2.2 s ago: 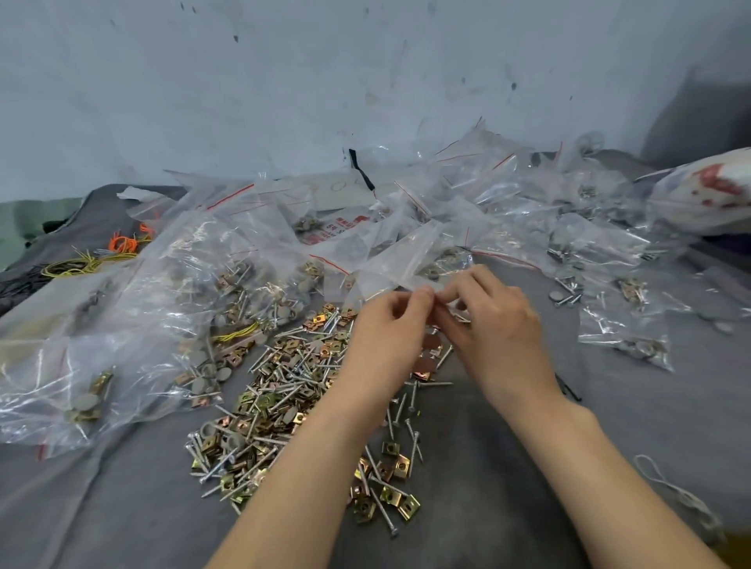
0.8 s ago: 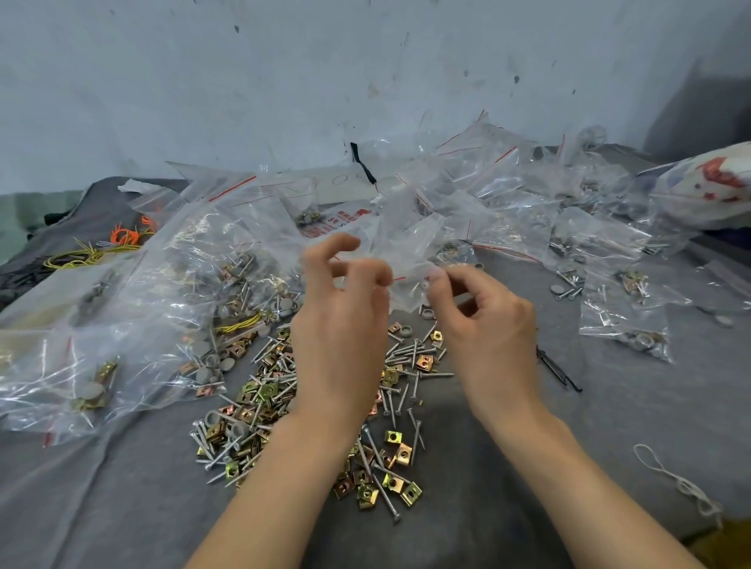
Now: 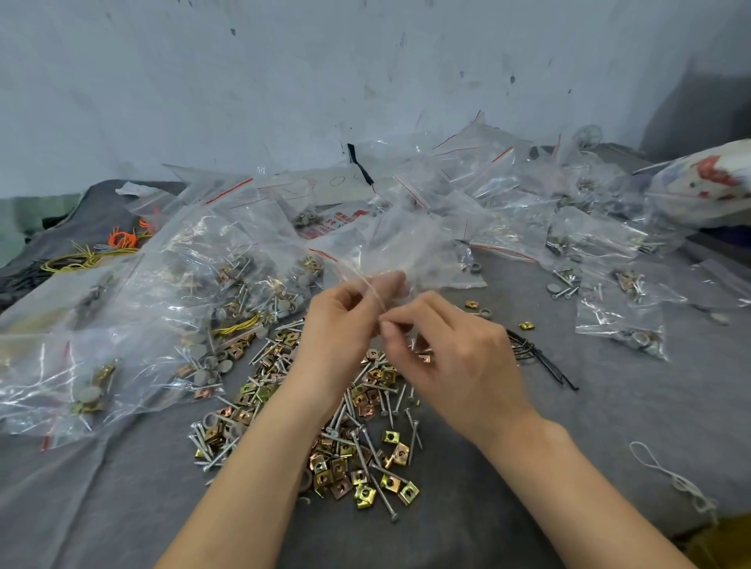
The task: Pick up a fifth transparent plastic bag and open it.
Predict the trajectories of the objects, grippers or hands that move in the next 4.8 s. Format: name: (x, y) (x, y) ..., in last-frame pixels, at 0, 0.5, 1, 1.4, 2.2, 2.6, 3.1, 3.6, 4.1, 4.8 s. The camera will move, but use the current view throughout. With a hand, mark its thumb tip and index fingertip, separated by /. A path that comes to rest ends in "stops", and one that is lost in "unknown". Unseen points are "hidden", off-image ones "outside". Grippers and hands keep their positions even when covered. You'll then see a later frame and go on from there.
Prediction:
small transparent zip bag: (405, 260) (433, 289) (441, 287) (439, 292) (396, 318) (411, 344) (419, 346) (415, 337) (466, 295) (455, 297)
left hand: (394, 275)/(408, 282) (410, 306)/(423, 300) (436, 330)/(425, 297) (411, 299)/(421, 304) (427, 332)/(420, 296) (414, 333)/(429, 338) (406, 349)/(427, 337) (426, 351)/(443, 330) (377, 307)/(380, 303) (420, 354)/(409, 327)
right hand: (390, 316)/(392, 320) (487, 256)/(467, 261) (513, 237)/(487, 244) (486, 258)/(479, 259) (408, 366)/(392, 281) (392, 361)/(392, 294) (391, 361)/(390, 305) (406, 351)/(401, 307) (448, 301)/(469, 267) (439, 320)/(458, 266)

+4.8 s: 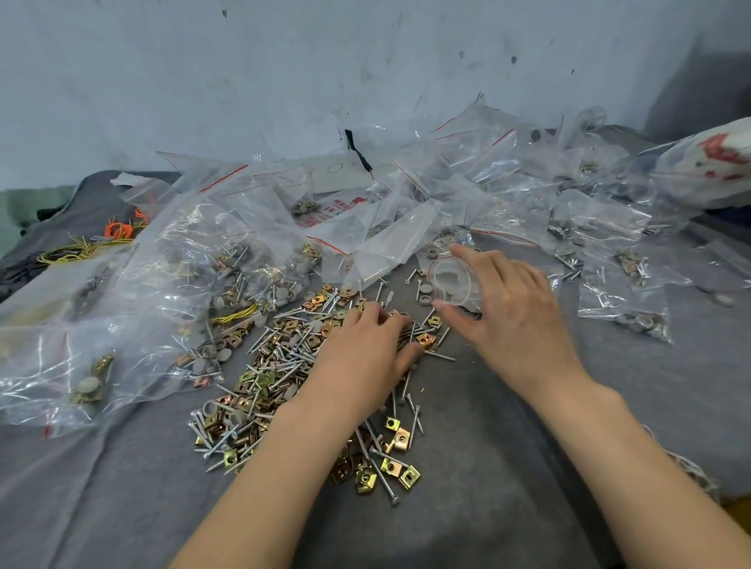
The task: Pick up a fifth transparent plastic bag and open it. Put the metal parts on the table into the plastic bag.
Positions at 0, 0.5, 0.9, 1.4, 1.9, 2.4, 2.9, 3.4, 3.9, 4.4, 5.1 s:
small transparent zip bag: (455, 282) (464, 275) (464, 277) (451, 289) (451, 294) (445, 285) (435, 285) (441, 283) (444, 280) (440, 284) (435, 286)
silver screw: hidden hidden hidden hidden hidden hidden hidden hidden hidden (349, 285) (372, 262)
left hand: (420, 340)/(409, 314) (407, 327)/(393, 317) (417, 333)/(406, 326) (394, 303)/(392, 305) (430, 284)/(444, 271) (390, 296)/(397, 283) (428, 362)/(419, 338) (418, 337)/(411, 322) (394, 286)/(389, 294) (347, 267)/(368, 279) (380, 260)/(376, 244)
right hand: (439, 305)/(458, 250) (451, 300)/(470, 242) (455, 302)/(469, 241) (437, 313)/(450, 251) (426, 313)/(439, 253) (426, 306)/(444, 245) (425, 313)/(439, 244) (434, 307)/(445, 240) (438, 306)/(448, 238) (435, 308)/(445, 241) (432, 312)/(439, 243)

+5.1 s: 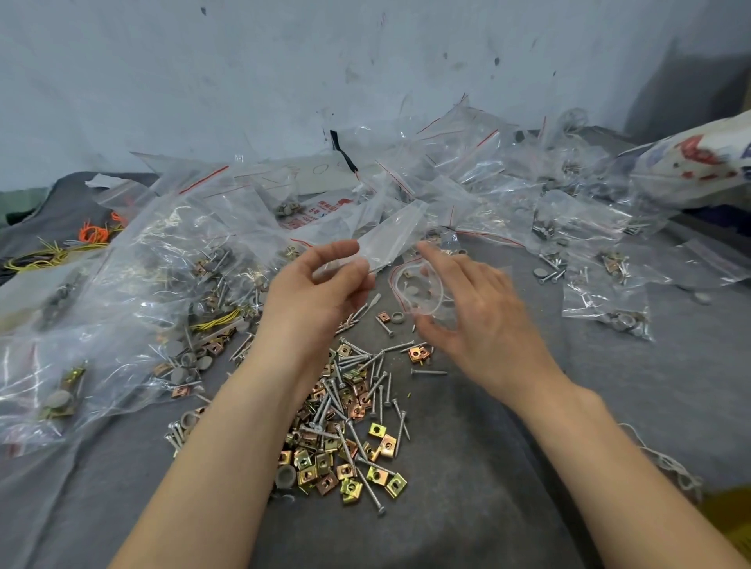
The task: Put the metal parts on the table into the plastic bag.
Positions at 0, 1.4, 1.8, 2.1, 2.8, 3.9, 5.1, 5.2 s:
small transparent zip bag: (420, 289) (429, 288) (431, 287) (437, 282) (440, 284) (446, 303) (436, 290) (435, 291)
left hand: (364, 263)/(359, 247) (433, 309)/(442, 309) (449, 313)/(453, 330) (392, 271)/(403, 273) (382, 308)/(380, 309) (436, 281)/(451, 273) (366, 350)/(367, 349) (369, 335)/(368, 334)
right hand: (417, 315)/(423, 245) (414, 314)/(421, 249) (418, 317)/(420, 250) (413, 301)/(430, 247) (417, 298)/(438, 242) (420, 316)/(433, 246) (420, 308)/(435, 241) (420, 308)/(435, 241)

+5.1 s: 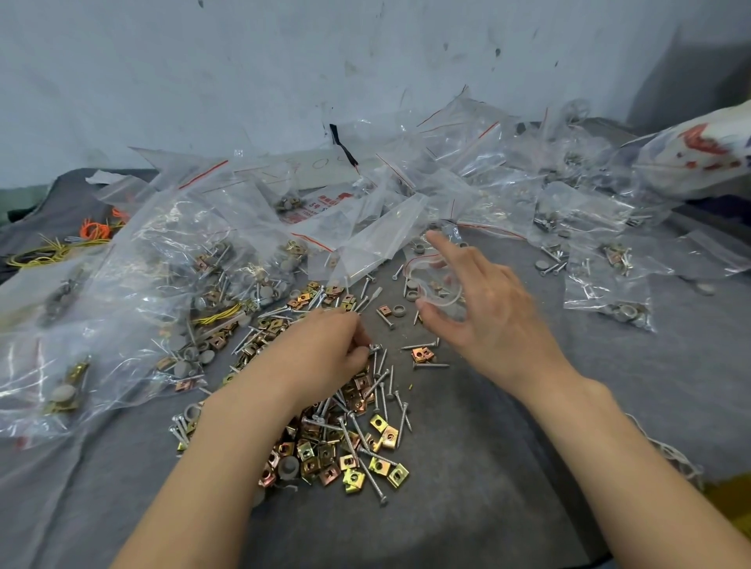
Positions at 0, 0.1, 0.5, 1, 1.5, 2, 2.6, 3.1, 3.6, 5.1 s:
small transparent zip bag: (437, 283) (436, 283) (434, 284) (445, 294) (452, 293) (437, 282) (438, 282) (438, 284) (447, 294) (440, 282)
silver screw: hidden (348, 286) (399, 269) hidden hidden hidden hidden hidden hidden hidden
left hand: (367, 343)/(368, 342) (370, 328)/(369, 327) (386, 267)/(403, 259) (435, 273)/(447, 264) (444, 273)/(456, 268) (382, 323)/(384, 322) (374, 323)/(376, 324) (387, 268)/(401, 253) (437, 276)/(458, 269) (374, 284)/(391, 284)

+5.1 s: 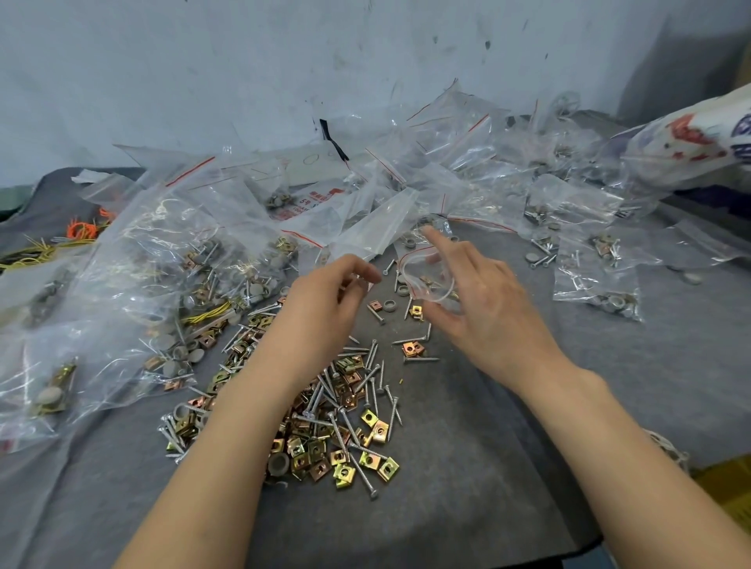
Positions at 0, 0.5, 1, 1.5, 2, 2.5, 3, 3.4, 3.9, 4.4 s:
small transparent zip bag: (428, 276) (430, 276) (431, 282) (430, 272) (482, 261) (478, 259) (452, 277) (438, 267) (465, 263) (429, 267)
silver screw: hidden (370, 257) (429, 261) hidden hidden hidden hidden hidden hidden hidden
left hand: (363, 279)/(380, 278) (366, 260)/(375, 253) (407, 270)/(427, 262) (386, 255)/(397, 238) (404, 320)/(414, 312) (401, 326)/(409, 321) (318, 295)/(326, 290) (362, 336)/(371, 324) (357, 361)/(359, 347) (371, 355)/(374, 338)
right hand: (420, 302)/(428, 227) (422, 300)/(431, 227) (419, 305)/(426, 229) (419, 295)/(430, 224) (479, 221)/(503, 174) (453, 236)/(477, 176) (428, 260)/(450, 202) (417, 271)/(438, 205) (448, 248)/(471, 189) (420, 286)/(429, 213)

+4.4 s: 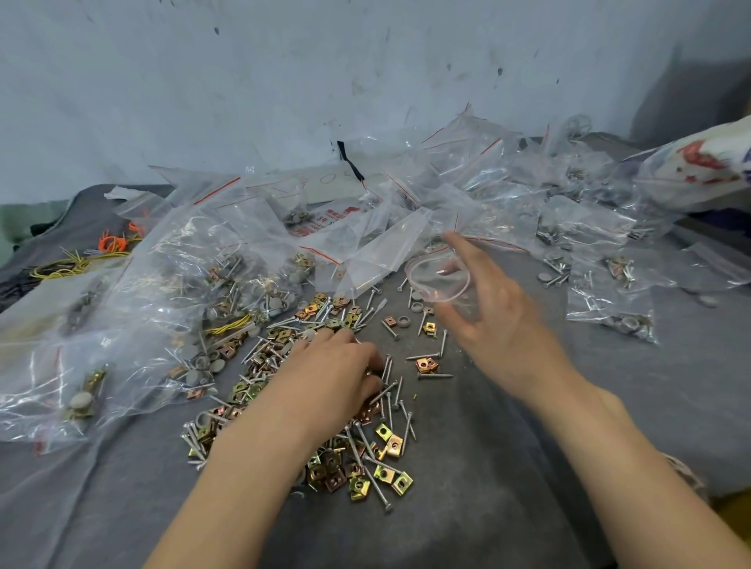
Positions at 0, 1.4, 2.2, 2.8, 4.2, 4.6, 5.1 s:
small transparent zip bag: (444, 285) (414, 302) (440, 276) (424, 289) (429, 284) (419, 288) (414, 299)
silver screw: hidden hidden hidden hidden hidden (373, 285) (411, 276)
left hand: (387, 369)/(389, 353) (400, 291)/(410, 279) (362, 328)/(375, 320) (363, 342)/(360, 340) (380, 317)/(380, 315) (363, 283)/(375, 279) (404, 282)/(414, 262)
right hand: (435, 303)/(444, 234) (401, 319)/(402, 248) (423, 291)/(440, 226) (413, 307)/(421, 238) (421, 308)/(428, 233) (410, 309)/(419, 238) (405, 318)/(406, 244)

